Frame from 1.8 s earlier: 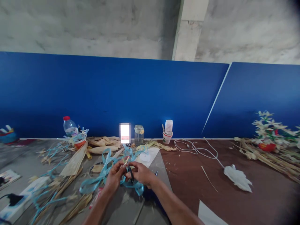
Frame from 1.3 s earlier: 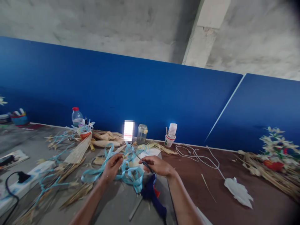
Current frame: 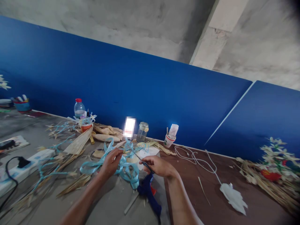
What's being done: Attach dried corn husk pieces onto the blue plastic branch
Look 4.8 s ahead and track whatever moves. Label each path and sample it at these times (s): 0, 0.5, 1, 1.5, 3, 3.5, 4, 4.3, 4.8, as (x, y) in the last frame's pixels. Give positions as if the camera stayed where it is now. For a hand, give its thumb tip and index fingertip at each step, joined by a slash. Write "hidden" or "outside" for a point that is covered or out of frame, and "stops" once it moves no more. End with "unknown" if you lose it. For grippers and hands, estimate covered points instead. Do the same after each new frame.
black-handled scissors: (145, 164) (149, 168) (149, 171) (148, 172) (149, 161) (133, 162) (128, 163) (128, 164) (127, 170)
small corn husk flower: (121, 153) (125, 157) (127, 160) (128, 160) (126, 158) (121, 150) (123, 149) stops
left hand: (122, 153)/(124, 154) (122, 154)/(125, 156) (125, 156)/(127, 160) (127, 158)/(128, 162) (124, 156)/(126, 157) (123, 152)/(122, 153) (124, 152)/(123, 155) stops
right hand: (141, 168)/(138, 166) (151, 174)/(145, 174) (153, 178)/(146, 177) (152, 178)/(145, 177) (148, 167)/(144, 165) (132, 168)/(133, 165) (128, 172)/(131, 169) (127, 174)/(131, 170) (125, 174)/(131, 171)

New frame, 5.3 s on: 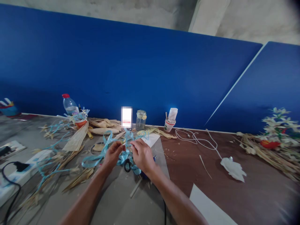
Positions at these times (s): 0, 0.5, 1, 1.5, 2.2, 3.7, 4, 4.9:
small corn husk flower: (124, 144) (129, 147) (129, 147) (129, 147) (130, 149) (117, 140) (118, 140) (124, 147)
left hand: (125, 144)/(123, 148) (128, 149)/(127, 151) (128, 149)/(127, 152) (128, 150)/(128, 151) (129, 150)/(129, 153) (122, 142)/(120, 144) (121, 143)/(120, 144) (127, 146)/(124, 147)
right hand: (132, 147)/(129, 145) (133, 146)/(130, 148) (132, 145)/(132, 148) (133, 145)/(134, 150) (134, 145)/(134, 150) (131, 149)/(131, 149) (131, 150)/(131, 151) (128, 153)/(126, 153)

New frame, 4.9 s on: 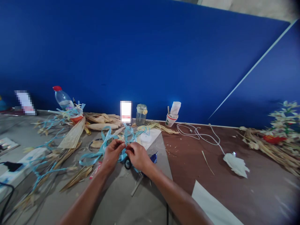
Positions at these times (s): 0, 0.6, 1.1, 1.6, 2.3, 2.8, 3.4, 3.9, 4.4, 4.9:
small corn husk flower: (124, 144) (121, 140) (115, 137) (108, 135) (95, 134) (102, 133) (102, 133) (102, 134) (102, 134) (113, 136)
left hand: (126, 143)/(124, 144) (124, 143)/(123, 143) (118, 141)/(117, 140) (114, 140)/(113, 140) (102, 134)/(100, 135) (109, 136)/(108, 137) (108, 136)/(108, 138) (108, 137)/(109, 139) (107, 137)/(107, 139) (117, 138)/(115, 139)
right hand: (127, 151)/(126, 151) (132, 148)/(131, 149) (128, 148)/(123, 139) (124, 142)/(123, 145) (129, 142)/(125, 131) (129, 135)/(130, 140) (125, 137)/(119, 137) (119, 140)/(117, 140) (118, 147)/(119, 148) (124, 137)/(128, 139)

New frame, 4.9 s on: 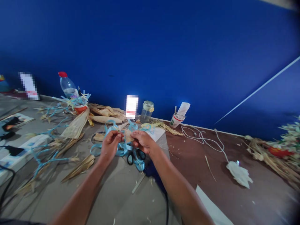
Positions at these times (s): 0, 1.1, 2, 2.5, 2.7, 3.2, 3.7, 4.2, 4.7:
small corn husk flower: (118, 131) (114, 130) (106, 128) (110, 129) (119, 131) (129, 139) (105, 129) (97, 127) (117, 132)
flat corn husk piece: (128, 136) (136, 134) (115, 158) (115, 158) hidden hidden hidden hidden (124, 145)
left hand: (122, 134)/(120, 134) (120, 133)/(120, 131) (112, 131)/(110, 132) (115, 132)/(114, 133) (121, 137)/(120, 137) (127, 142)/(128, 142) (111, 132)/(112, 133) (104, 129)/(105, 130) (124, 135)/(123, 135)
right hand: (130, 134)/(133, 136) (139, 133)/(138, 133) (122, 156)/(119, 152) (118, 154)/(118, 152) (119, 157)/(118, 154) (123, 154)/(119, 151) (119, 147)/(118, 145) (116, 149)/(114, 148) (137, 133)/(130, 133)

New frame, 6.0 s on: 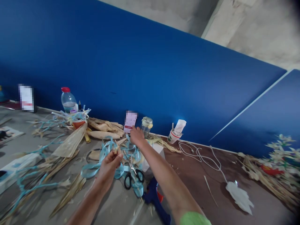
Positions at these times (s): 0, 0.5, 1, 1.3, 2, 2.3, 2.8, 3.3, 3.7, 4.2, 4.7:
black-handled scissors: (132, 172) (132, 172) (132, 172) (132, 172) (132, 172) (132, 172) (132, 172) (132, 172) (130, 173) (137, 169) (128, 179)
small corn husk flower: (117, 150) (116, 149) (120, 152) (124, 156) (126, 157) (126, 156) (124, 159) (115, 157) (112, 156) (108, 155) (100, 157)
flat corn husk piece: (120, 154) (120, 154) (126, 164) (128, 165) (134, 166) (134, 170) (137, 167) (131, 161) (128, 159) (126, 157) (120, 155)
left hand: (124, 154)/(121, 156) (123, 153)/(120, 154) (128, 156)/(125, 159) (131, 160)/(127, 161) (134, 163)/(131, 162) (133, 162)/(130, 163) (133, 161)/(131, 161) (126, 157)/(125, 156) (123, 156)/(122, 155) (121, 154)/(120, 154) (116, 151)/(114, 155)
right hand: (132, 136)/(131, 134) (125, 150)/(122, 149) (130, 162)/(129, 163) (129, 165)/(130, 167) (135, 164)/(135, 167) (134, 166)/(134, 169) (141, 163)/(139, 164) (137, 177)/(139, 173) (125, 183)/(133, 176) (134, 176)/(137, 171) (122, 186)/(125, 173)

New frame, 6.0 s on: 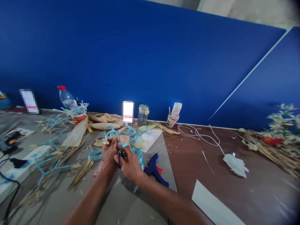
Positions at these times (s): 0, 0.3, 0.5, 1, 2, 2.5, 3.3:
black-handled scissors: (120, 154) (120, 153) (121, 152) (121, 153) (122, 152) (128, 150) (136, 146)
flat corn husk piece: (123, 139) (123, 139) (124, 138) (124, 138) (122, 136) (114, 137) hidden
left hand: (120, 136)/(116, 142) (119, 136)/(116, 143) (119, 136)/(116, 142) (119, 136)/(116, 140) (118, 137)/(115, 141) (113, 135)/(112, 139) unknown
right hand: (116, 157)/(118, 152) (117, 156)/(118, 152) (118, 156)/(118, 152) (118, 156)/(117, 152) (123, 156)/(119, 152) (126, 152)/(126, 149) (136, 143)/(137, 142)

